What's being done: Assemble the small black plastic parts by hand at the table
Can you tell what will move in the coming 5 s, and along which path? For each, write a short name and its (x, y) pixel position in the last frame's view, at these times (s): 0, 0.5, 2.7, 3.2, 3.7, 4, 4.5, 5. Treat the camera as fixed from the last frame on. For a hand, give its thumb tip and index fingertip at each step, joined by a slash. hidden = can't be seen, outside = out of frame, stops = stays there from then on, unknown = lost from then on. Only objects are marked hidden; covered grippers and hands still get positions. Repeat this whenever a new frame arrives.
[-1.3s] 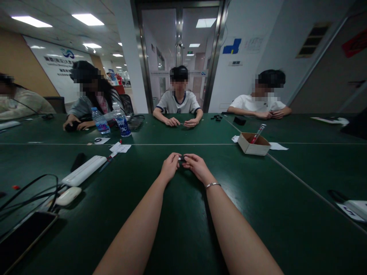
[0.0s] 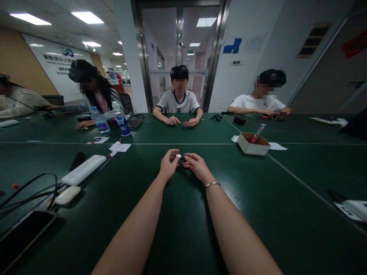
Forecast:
small black plastic part with metal tip: (182, 157) (181, 158) hidden (222, 180) (185, 159) stops

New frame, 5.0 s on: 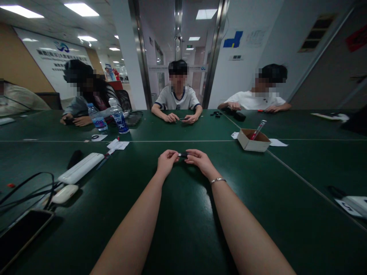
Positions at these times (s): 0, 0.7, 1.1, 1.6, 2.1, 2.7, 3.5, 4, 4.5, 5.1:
left hand: (178, 153)/(178, 153) (177, 153)/(177, 155) (178, 152)/(177, 157) (178, 152)/(176, 160) (177, 151)/(176, 161) (180, 155)/(179, 152) (177, 151)/(176, 160) (177, 150)/(176, 161) (179, 152)/(178, 157) (179, 154)/(179, 153)

